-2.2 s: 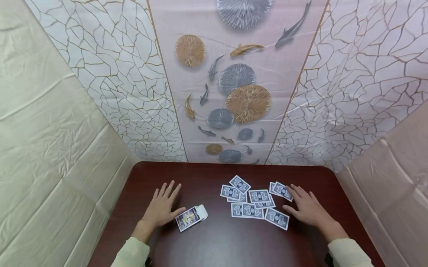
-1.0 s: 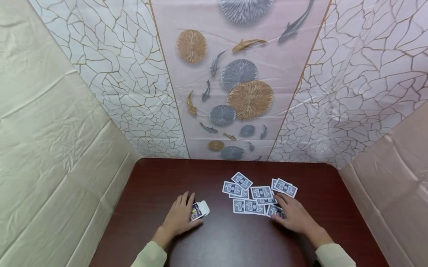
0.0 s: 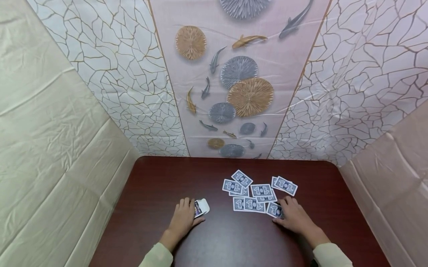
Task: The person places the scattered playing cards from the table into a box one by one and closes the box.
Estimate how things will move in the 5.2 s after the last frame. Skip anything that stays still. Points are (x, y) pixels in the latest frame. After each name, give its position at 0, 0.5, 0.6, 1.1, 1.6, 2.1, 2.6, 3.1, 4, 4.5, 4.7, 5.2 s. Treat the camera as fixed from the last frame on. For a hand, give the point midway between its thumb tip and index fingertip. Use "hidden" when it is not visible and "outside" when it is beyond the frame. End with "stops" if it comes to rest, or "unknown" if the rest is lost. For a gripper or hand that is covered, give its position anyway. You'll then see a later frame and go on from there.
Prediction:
purple and white card box: (197, 209) (198, 210) (198, 209) (201, 202) (209, 195) (217, 191) (221, 189) (222, 187) (223, 185) (225, 182) (225, 182) (228, 179)
blue-backed playing card: (277, 211) (277, 211) (277, 210) (277, 210) (277, 211) (277, 211) (277, 212) (278, 213) (276, 202) (273, 197) (272, 195) (270, 184)
left hand: (204, 208) (204, 208) (205, 207) (208, 200) (216, 193) (224, 189) (228, 186) (230, 185) (232, 183) (233, 181) (233, 181) (236, 180)
right hand: (279, 209) (279, 210) (280, 210) (280, 210) (280, 209) (282, 211) (281, 211) (281, 210) (281, 200) (279, 194) (278, 191) (276, 182)

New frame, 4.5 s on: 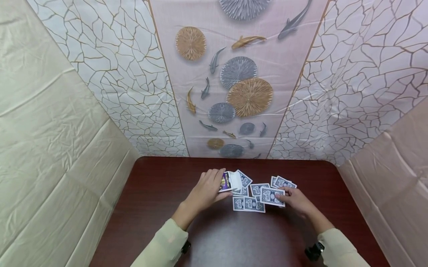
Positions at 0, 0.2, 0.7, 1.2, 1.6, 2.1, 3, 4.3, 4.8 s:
purple and white card box: (225, 182) (225, 181) (228, 179) (232, 174) (234, 172) (237, 172) stops
blue-backed playing card: (273, 197) (271, 195) (270, 183) (267, 174) (265, 170) (260, 170) (259, 170) (257, 172) (255, 171)
left hand: (233, 181) (233, 180) (236, 179) (240, 175) (242, 173) (244, 173) stops
right hand: (278, 193) (277, 190) (276, 181) (274, 172) (271, 168) (267, 167) (266, 168) stops

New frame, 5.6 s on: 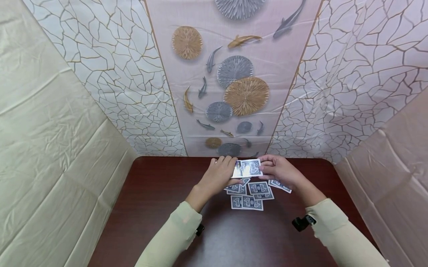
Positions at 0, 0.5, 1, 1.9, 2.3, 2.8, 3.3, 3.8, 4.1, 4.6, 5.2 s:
purple and white card box: (237, 169) (237, 169) (237, 169) (237, 169) (237, 170) (237, 170) (235, 169) (233, 168) (233, 169) (230, 169) (226, 170)
left hand: (243, 170) (244, 170) (244, 170) (243, 170) (243, 170) (243, 170) (241, 171) (241, 169) (240, 169) (237, 170) (232, 171)
right hand: (262, 164) (258, 165) (255, 166) (251, 167) (249, 168) (247, 168) (248, 168) (249, 167) (248, 168) (248, 168) (268, 159)

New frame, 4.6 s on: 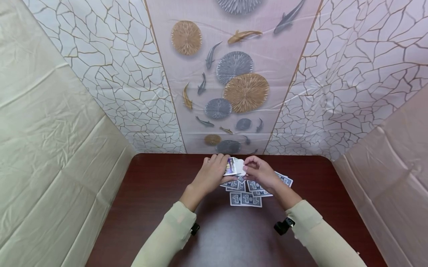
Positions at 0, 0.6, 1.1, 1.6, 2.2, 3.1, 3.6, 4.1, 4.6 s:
purple and white card box: (229, 166) (225, 167) (222, 168) stops
left hand: (236, 167) (232, 169) (228, 169) stops
right hand: (247, 165) (268, 157) (279, 165) (284, 171) (286, 178) (288, 181) (289, 181) unknown

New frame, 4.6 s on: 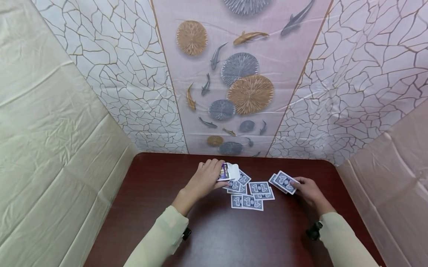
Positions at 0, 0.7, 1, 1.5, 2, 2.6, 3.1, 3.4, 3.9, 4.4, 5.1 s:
purple and white card box: (224, 172) (224, 172) (225, 172) (227, 173) (229, 174) (231, 174) stops
blue-backed playing card: (286, 182) (282, 178) (280, 177) (276, 174) (269, 173) (258, 170) (253, 170) (253, 172) (251, 174) (250, 174) (246, 174)
left hand: (231, 173) (231, 173) (232, 173) (234, 174) (236, 174) (238, 174) stops
right hand: (294, 181) (289, 176) (287, 175) (283, 173) (277, 171) (266, 168) (261, 168) (261, 169) (259, 171) (257, 169) (256, 169)

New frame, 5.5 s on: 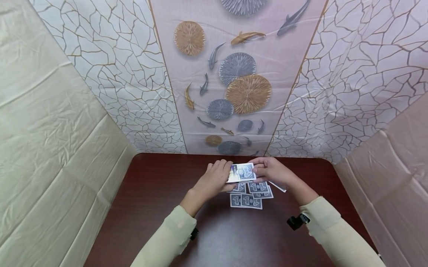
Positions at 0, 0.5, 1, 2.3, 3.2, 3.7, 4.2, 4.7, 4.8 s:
right hand: (255, 167) (254, 167) (251, 169) (245, 171) (249, 167) (260, 166) (267, 168) (273, 170) (274, 170)

